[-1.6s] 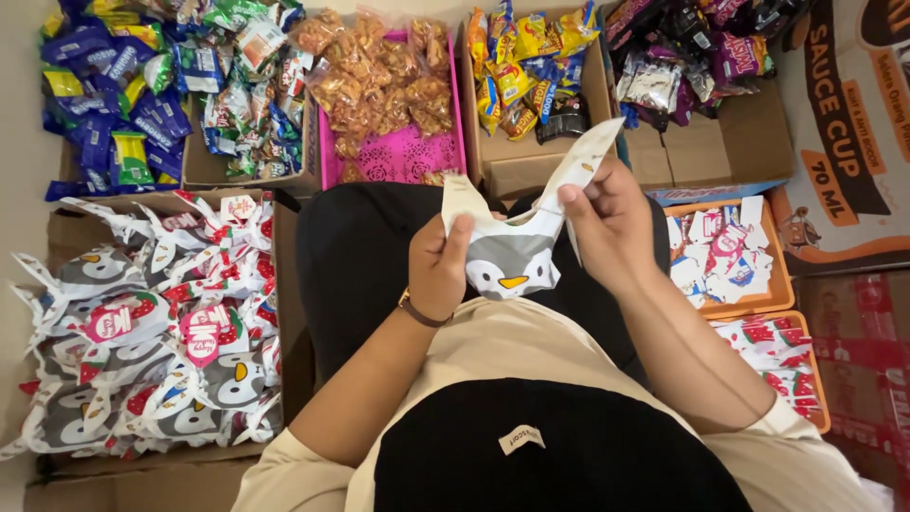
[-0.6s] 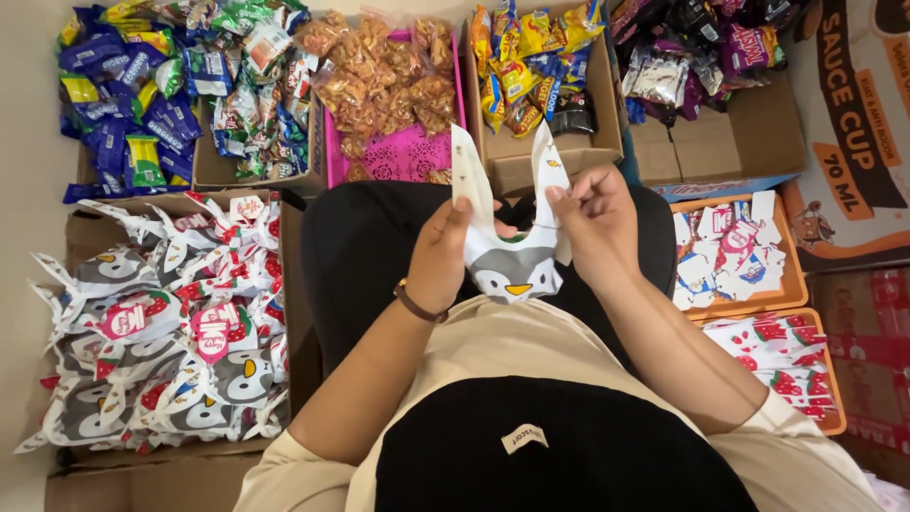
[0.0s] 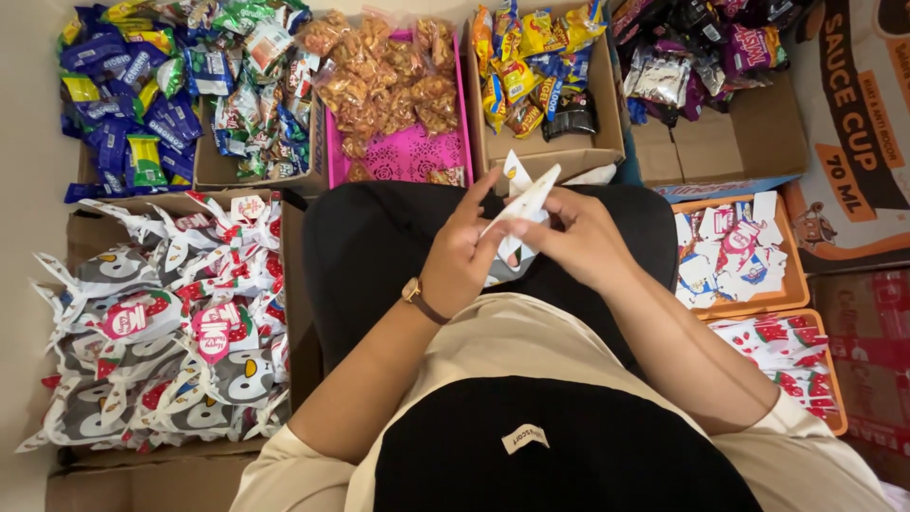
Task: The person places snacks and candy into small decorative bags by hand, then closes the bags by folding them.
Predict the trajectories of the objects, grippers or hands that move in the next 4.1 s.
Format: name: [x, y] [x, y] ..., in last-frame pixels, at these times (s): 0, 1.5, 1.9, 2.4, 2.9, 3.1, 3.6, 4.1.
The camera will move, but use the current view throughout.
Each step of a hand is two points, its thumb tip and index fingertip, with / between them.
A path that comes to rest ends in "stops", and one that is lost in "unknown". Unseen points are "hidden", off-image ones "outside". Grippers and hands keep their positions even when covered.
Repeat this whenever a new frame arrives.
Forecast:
penguin-print gift bag: [512, 247] [514, 246] [519, 256] [513, 252] [495, 265] [502, 264] [493, 266] [487, 265]
left hand: [512, 227]/[503, 175] [506, 253]/[510, 246] [510, 258]/[508, 196] [497, 243]/[504, 196] [473, 221]/[489, 187] [472, 221]/[495, 191] [484, 235]/[489, 220] [468, 219]/[475, 216]
right hand: [515, 233]/[517, 212] [515, 225]/[524, 211] [548, 195]/[531, 210] [536, 216]/[541, 153] [529, 239]/[503, 235] [527, 228]/[507, 220] [516, 241]/[501, 234] [500, 249]/[490, 246]

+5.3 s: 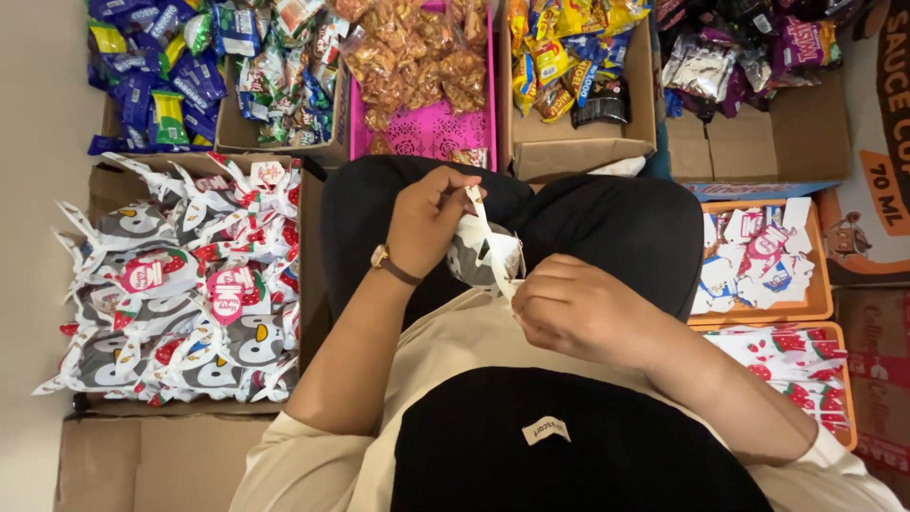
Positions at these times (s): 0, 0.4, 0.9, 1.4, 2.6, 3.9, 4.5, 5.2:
penguin-print gift bag: [485, 256] [496, 261] [493, 236] [484, 286] [158, 257] [134, 248] hidden hidden
left hand: [466, 192]/[479, 182] [490, 215]/[496, 205] [491, 203]/[507, 185] [513, 235]/[506, 243] [189, 231]/[190, 216] [187, 247]/[122, 250] [357, 214]/[333, 208] [347, 202]/[320, 196]
right hand: [507, 306]/[522, 320] [540, 269]/[548, 253] [518, 218]/[521, 202] [515, 176]/[515, 150] [468, 238]/[442, 219] [706, 214]/[698, 198] [817, 347]/[816, 349] [757, 386]/[763, 399]

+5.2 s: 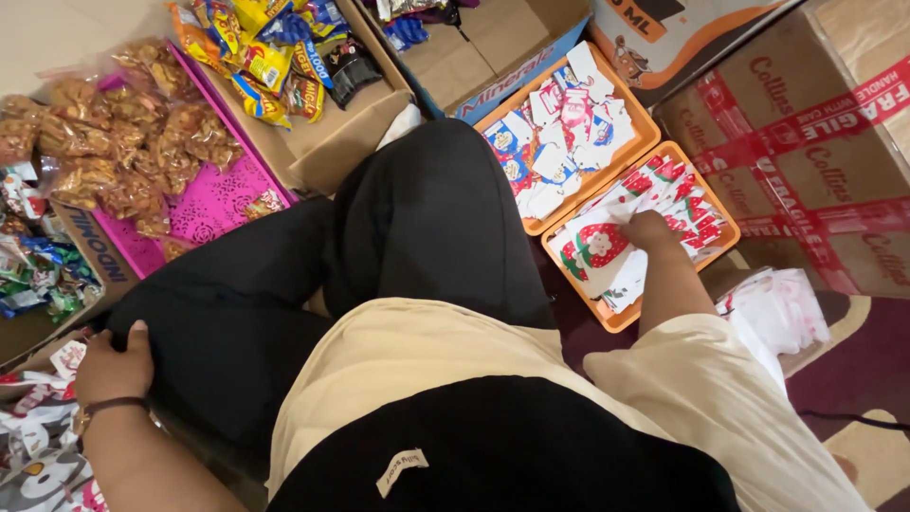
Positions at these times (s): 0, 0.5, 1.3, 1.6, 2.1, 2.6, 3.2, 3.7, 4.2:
strawberry-print gift bag: [604, 245] [625, 125] [259, 300] [257, 320] [261, 313] [248, 321] [228, 325] [215, 351] [164, 361]
left hand: [138, 327]/[109, 338] [158, 297]/[107, 288] [234, 264]/[222, 245] [217, 278]/[200, 251] [239, 293]/[215, 264] [236, 301]/[218, 261] [203, 328]/[187, 286] [182, 333]/[178, 290] [186, 317]/[166, 315]
right hand: [617, 227]/[629, 233] [637, 122]/[629, 119] [274, 286]/[275, 264] [256, 303]/[251, 277] [260, 297]/[265, 288] [250, 325]/[246, 309] [260, 301]/[242, 297] [293, 344]/[274, 311] [206, 409]/[222, 397]

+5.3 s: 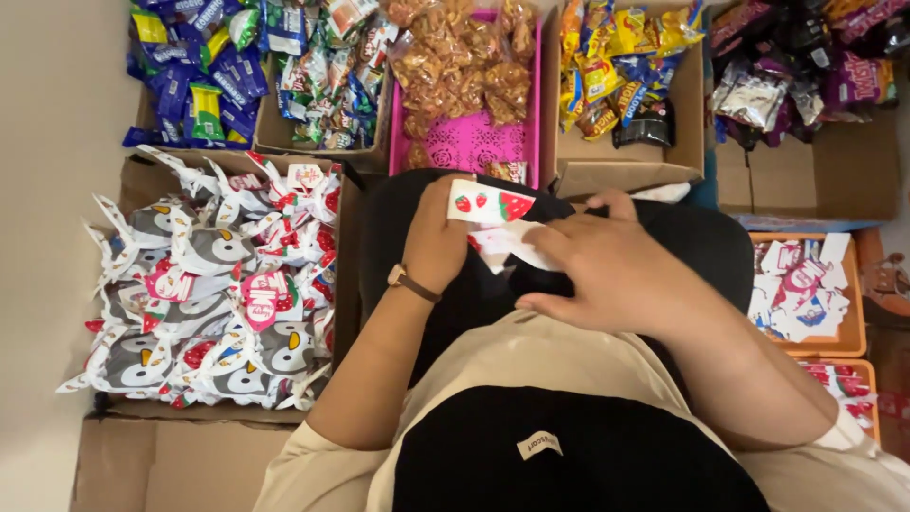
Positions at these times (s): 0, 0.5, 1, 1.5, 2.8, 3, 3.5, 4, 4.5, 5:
strawberry-print gift bag: [495, 228] [475, 234] [479, 246] [397, 244] [391, 241] [418, 242] [445, 275] [444, 273] [445, 286] [445, 270]
clear packet of brown snacks: hidden hidden hidden [484, 85] [482, 116] [478, 210] [447, 283] [445, 274] hidden hidden
left hand: [456, 207]/[471, 184] [450, 182]/[457, 171] [475, 229]/[482, 195] [389, 218]/[397, 183] [388, 216]/[356, 181] [401, 204]/[393, 197] [419, 234]/[425, 192] [427, 248]/[415, 195] [445, 273]/[450, 251] [432, 236]/[436, 228]
right hand: [529, 308]/[536, 246] [528, 239]/[474, 233] [489, 270]/[531, 276] [462, 58]/[456, 56] [480, 139]/[486, 101] [487, 228]/[482, 177] [475, 287]/[462, 264] [470, 283]/[445, 263] [474, 302]/[470, 306] [467, 269]/[452, 262]

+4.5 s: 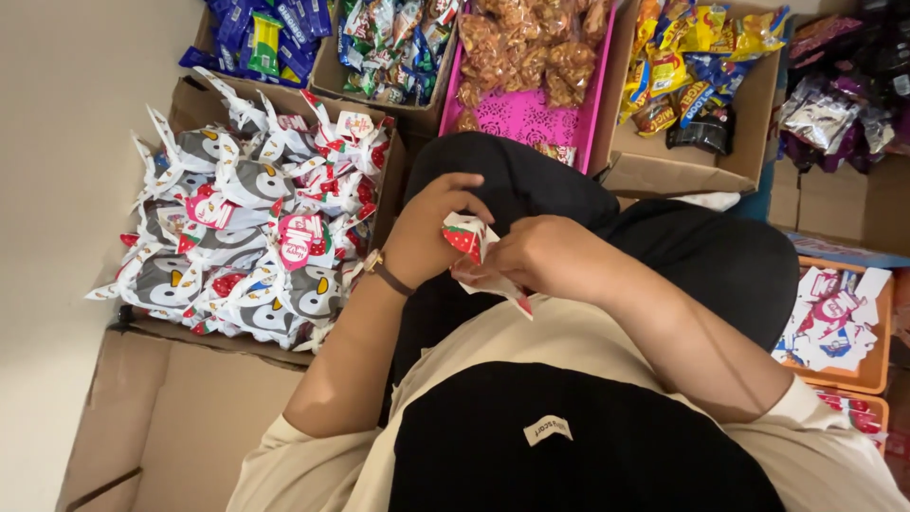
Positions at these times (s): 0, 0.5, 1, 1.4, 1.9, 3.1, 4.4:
strawberry-print gift bag: [478, 256] [481, 239] [479, 237] [472, 244] [477, 230] [473, 224] [447, 158]
clear packet of brown snacks: hidden hidden hidden hidden hidden [464, 216] [437, 146]
left hand: [480, 242]/[490, 220] [476, 201]/[481, 193] [491, 190]/[488, 182] [475, 242]/[471, 180] [474, 215]/[476, 150] [454, 193]/[462, 149] [395, 31]/[390, 47]
right hand: [504, 277]/[500, 280] [502, 243]/[488, 232] [496, 306]/[526, 288] [506, 278]/[480, 253] [493, 258]/[493, 248] [517, 249]/[474, 225] [459, 182]/[441, 155]

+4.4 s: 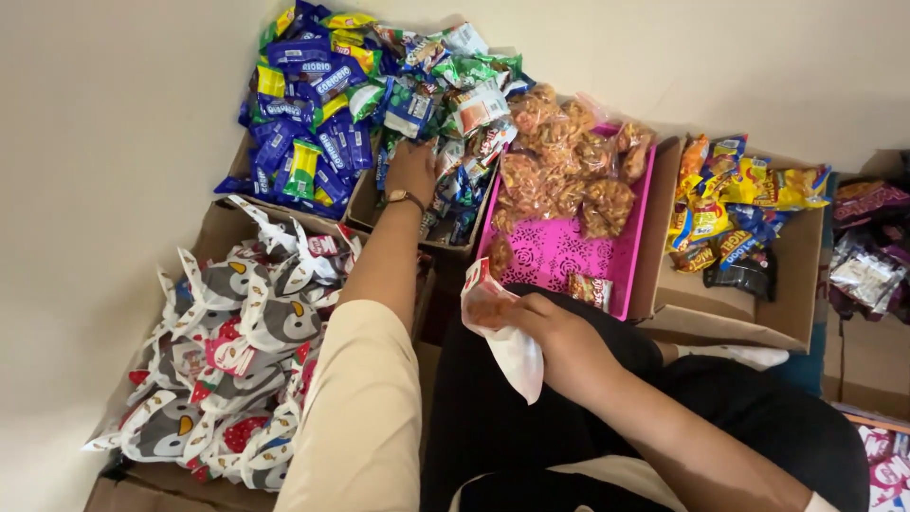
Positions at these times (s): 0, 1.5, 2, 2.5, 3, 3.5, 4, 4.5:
strawberry-print gift bag: [500, 324] [537, 439] [535, 426] [531, 432] [529, 430] [528, 426] [513, 412] [511, 405]
green and white snack packet: hidden [507, 434] [509, 428] [494, 422] [483, 418] [504, 411] hidden hidden
left hand: [437, 160]/[431, 174] [478, 448]/[493, 427] [495, 454]/[499, 409] [491, 441]/[482, 419] [482, 437]/[475, 414] [500, 422]/[497, 408] [507, 418]/[504, 399] [472, 362]/[450, 319]
right hand: [512, 351]/[495, 322] [532, 454]/[523, 436] [541, 444]/[528, 434] [533, 457]/[517, 440] [574, 489]/[529, 439] [530, 421]/[543, 408] [514, 404]/[497, 365] [521, 425]/[501, 392]

